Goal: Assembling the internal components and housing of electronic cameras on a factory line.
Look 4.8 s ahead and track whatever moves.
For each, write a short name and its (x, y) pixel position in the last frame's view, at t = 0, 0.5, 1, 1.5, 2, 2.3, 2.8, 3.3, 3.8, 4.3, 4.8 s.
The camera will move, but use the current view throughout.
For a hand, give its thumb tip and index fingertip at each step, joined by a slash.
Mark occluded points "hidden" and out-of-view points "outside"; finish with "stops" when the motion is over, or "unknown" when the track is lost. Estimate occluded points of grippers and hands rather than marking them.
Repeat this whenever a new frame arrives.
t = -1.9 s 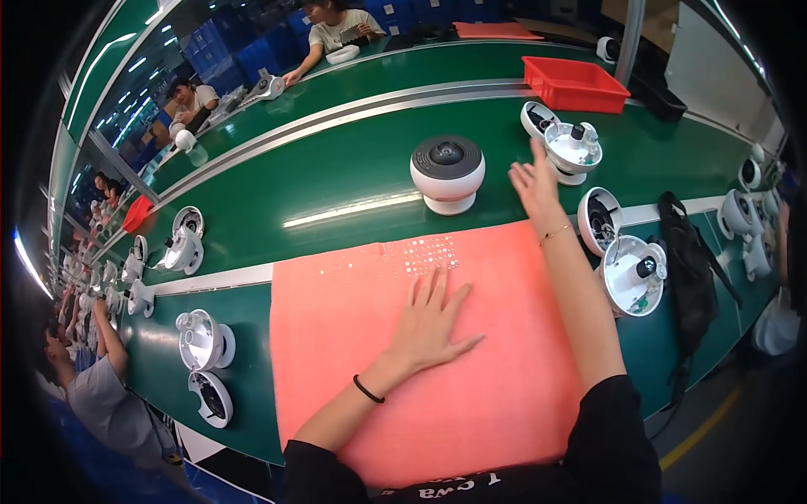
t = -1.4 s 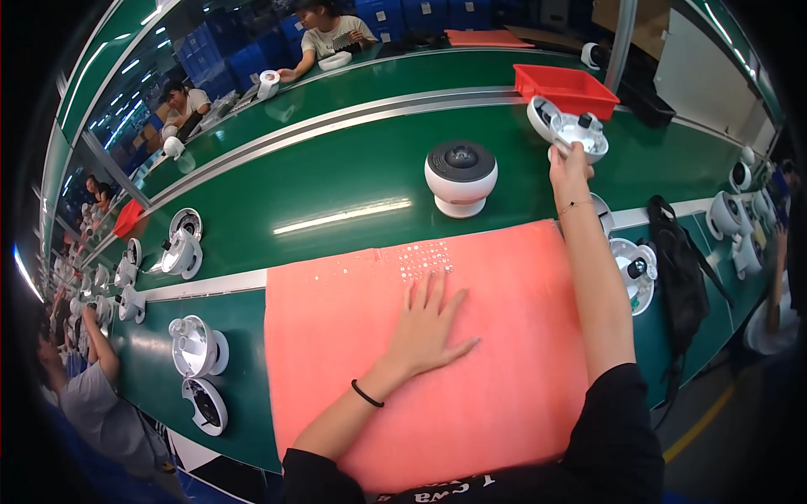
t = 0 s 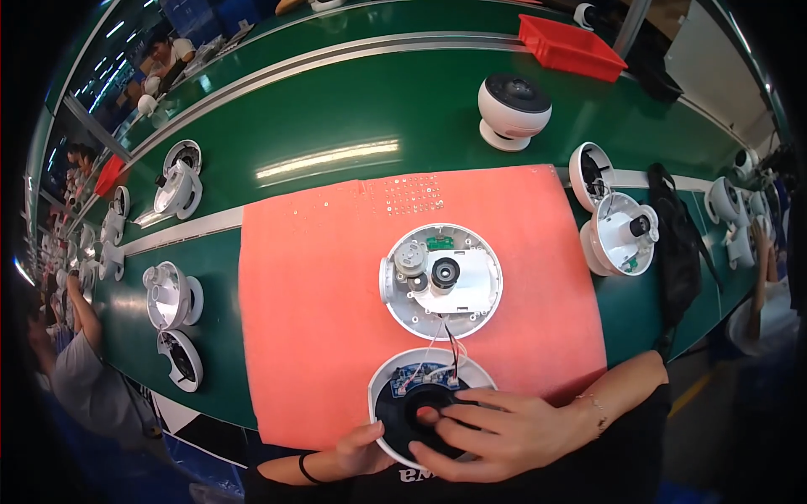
white dome camera with black face: (440, 309) (436, 328) (443, 377) (437, 377) (417, 383) (412, 384) (403, 386) (407, 385) (362, 343) (311, 191) (439, 115)
white dome camera with black face: (179, 184) (179, 184) (179, 184) (179, 184) (179, 184) (179, 184) (179, 184) (179, 184) (179, 184) (179, 184) (265, 146)
left hand: (367, 424)/(426, 402) (415, 329)/(381, 261) (399, 405)/(413, 374) (400, 436)/(410, 408) (415, 431)/(382, 377) (404, 411)/(353, 398) (400, 410)/(350, 395) (382, 404)/(354, 382) (385, 376)/(344, 275) (254, 190)/(305, 163) (284, 140)/(283, 152)
right hand: (445, 468)/(419, 452) (522, 435)/(501, 435) (526, 407)/(508, 360) (500, 390)/(486, 356) (475, 390)/(481, 365) (454, 346)/(492, 341) (438, 425)/(418, 380) (429, 389)/(422, 324) (385, 354)/(407, 261) (327, 256)/(374, 138) (455, 113)/(459, 122)

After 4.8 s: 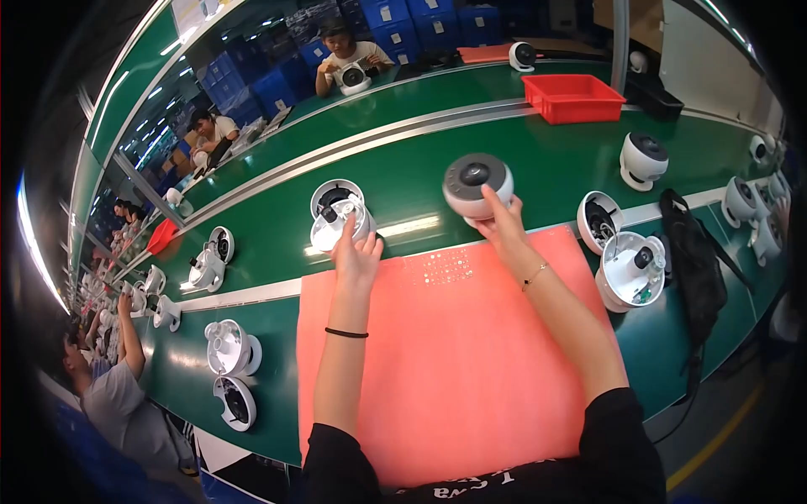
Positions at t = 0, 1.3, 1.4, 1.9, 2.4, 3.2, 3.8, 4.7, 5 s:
white dome camera with black face: (478, 189) (633, 168) stops
white dome camera with black face: (340, 220) (362, 234) (356, 247) (423, 409) (414, 395) (426, 393) (432, 395) (443, 398) (416, 374)
left hand: (356, 216)/(350, 228) (308, 222)/(347, 219) (312, 227)/(346, 223) (493, 389)/(495, 390) (425, 441)/(406, 392) (433, 442)/(397, 436) (432, 436)/(401, 433) (435, 434)/(404, 429) (447, 434)/(412, 361)
right hand: (490, 186)/(494, 192) (493, 240)/(470, 239) (504, 253)/(482, 257) (487, 426)/(470, 380) (464, 413)/(458, 370) (447, 363)/(470, 357) (457, 404)/(453, 366) (468, 422)/(438, 378) (466, 416)/(452, 342)

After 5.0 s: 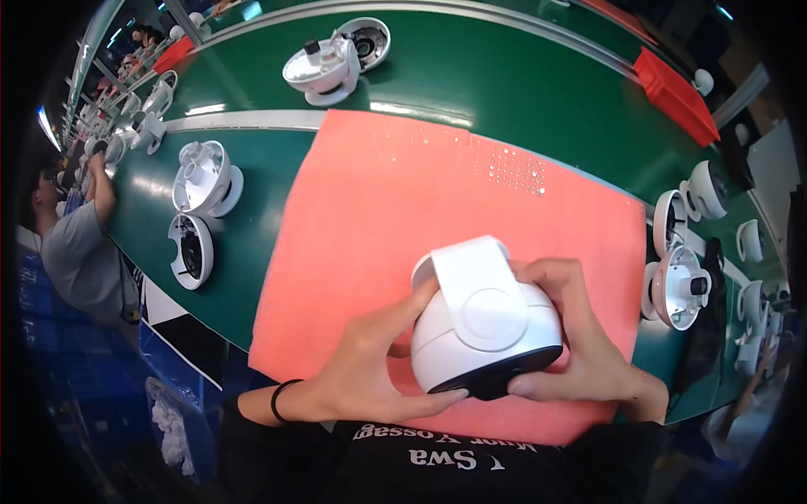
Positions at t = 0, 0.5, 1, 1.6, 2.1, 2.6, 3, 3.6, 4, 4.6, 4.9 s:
white dome camera with black face: (484, 321) (768, 165) (633, 72) (646, 100) (645, 109) stops
white dome camera with black face: (329, 64) (329, 64) (329, 64) (393, 64) (418, 59) (457, 60) (493, 90) (488, 279) (506, 285) (499, 292) (494, 292)
left hand: (456, 391)/(446, 273) (393, 172)/(418, 110) (447, 40)/(472, 55) (364, 72)/(370, 82) (369, 57)/(371, 64) (373, 26)/(406, 47) (403, 31)/(429, 64) (505, 194)/(505, 207) (500, 223)/(525, 213) (449, 404)/(472, 377) (432, 408)/(444, 364)
right hand: (495, 382)/(517, 274) (483, 236)/(527, 87) (503, 112)/(550, 72) (567, 125)/(566, 123) (563, 131)/(562, 129) (523, 170)/(499, 137) (549, 231)/(523, 201) (547, 387)/(557, 390) (539, 376)/(549, 377) (536, 384)/(550, 388) (528, 389)/(547, 390)

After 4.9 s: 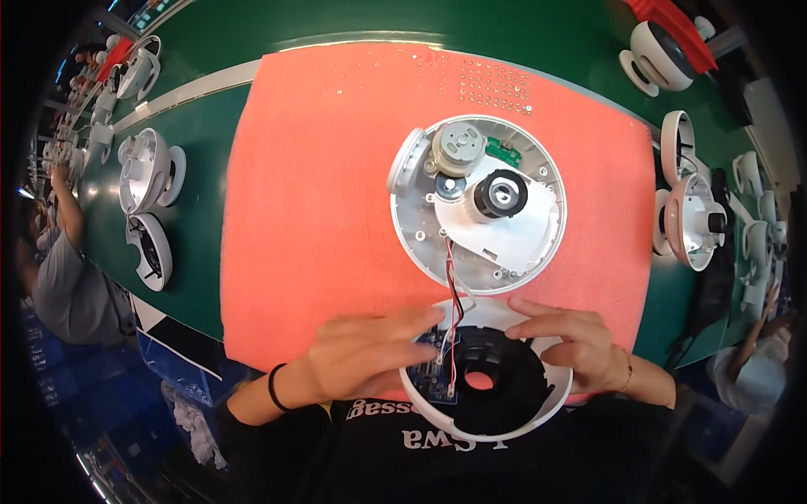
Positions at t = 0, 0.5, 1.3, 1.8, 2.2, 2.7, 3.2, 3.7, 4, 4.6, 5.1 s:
white dome camera with black face: (479, 233) (486, 259) (511, 309) (506, 311) (500, 307) (489, 305) (495, 302) (503, 308) (576, 270) hidden outside
left hand: (415, 390)/(420, 341) (433, 275)/(406, 173) (441, 373)/(426, 280) (444, 372)/(377, 324) (449, 354)/(379, 311) (442, 351)/(371, 310) (440, 347)/(367, 310) (463, 362)/(456, 237) (475, 357)/(482, 154) outside (491, 81)/(476, 50)
right hand: (531, 354)/(553, 356) (571, 385)/(564, 329) (558, 359)/(572, 310) (568, 334)/(595, 318) (557, 290)/(582, 294) (517, 382)/(498, 324) (520, 389)/(476, 351) (533, 340)/(538, 237) (523, 345)/(605, 187) (440, 95)/outside outside/(541, 7)

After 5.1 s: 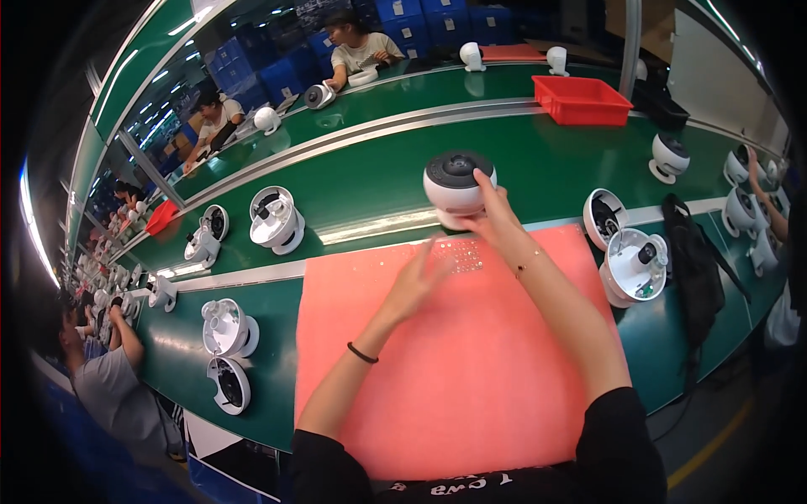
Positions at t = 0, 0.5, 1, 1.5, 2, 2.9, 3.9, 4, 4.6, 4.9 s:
white dome camera with black face: (459, 186) (471, 195) (471, 195) (471, 195) (501, 188) (493, 201) stops
white dome camera with black face: (630, 257) (630, 257) (641, 254) (454, 347) (436, 366) (397, 378) (421, 388) (419, 385) (403, 378) (403, 379)
right hand: (476, 172)/(471, 183) (630, 280)/(606, 285) (665, 294)/(653, 281) (514, 328)/(498, 325) (524, 211)/(519, 181) (368, 494)/(341, 483) (474, 388)/(467, 351) (470, 383)/(466, 347) (471, 391)/(456, 343) (455, 385)/(439, 343)

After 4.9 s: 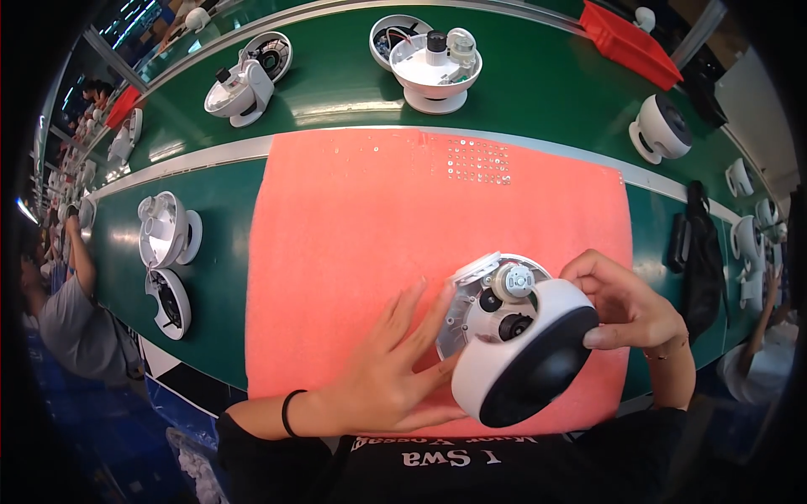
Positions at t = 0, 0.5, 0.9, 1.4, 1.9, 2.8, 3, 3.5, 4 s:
white dome camera with black face: (517, 338) (510, 323) (528, 307) (524, 284) (534, 271) (505, 234) (471, 191) (409, 89) (479, 70)
open white camera with wired cover: (245, 84) (245, 84) (245, 84) (245, 84) (245, 84) (245, 84) (245, 84) (245, 84) (376, 56)
left hand: (466, 413)/(471, 343) (479, 396)/(451, 319) (481, 360)/(422, 333) (476, 344)/(415, 326) (475, 338)/(421, 318) (484, 315)/(445, 198) (445, 250)/(412, 144) (346, 69)/(391, 64) (360, 73)/(351, 83)
right hand: (582, 351)/(559, 284) (562, 322)/(549, 266) (544, 273)/(556, 262) (532, 294)/(539, 239) (534, 345)/(502, 306) (511, 274)/(521, 194) (477, 210)/(489, 133) (424, 135)/(469, 51) (530, 67)/(514, 79)

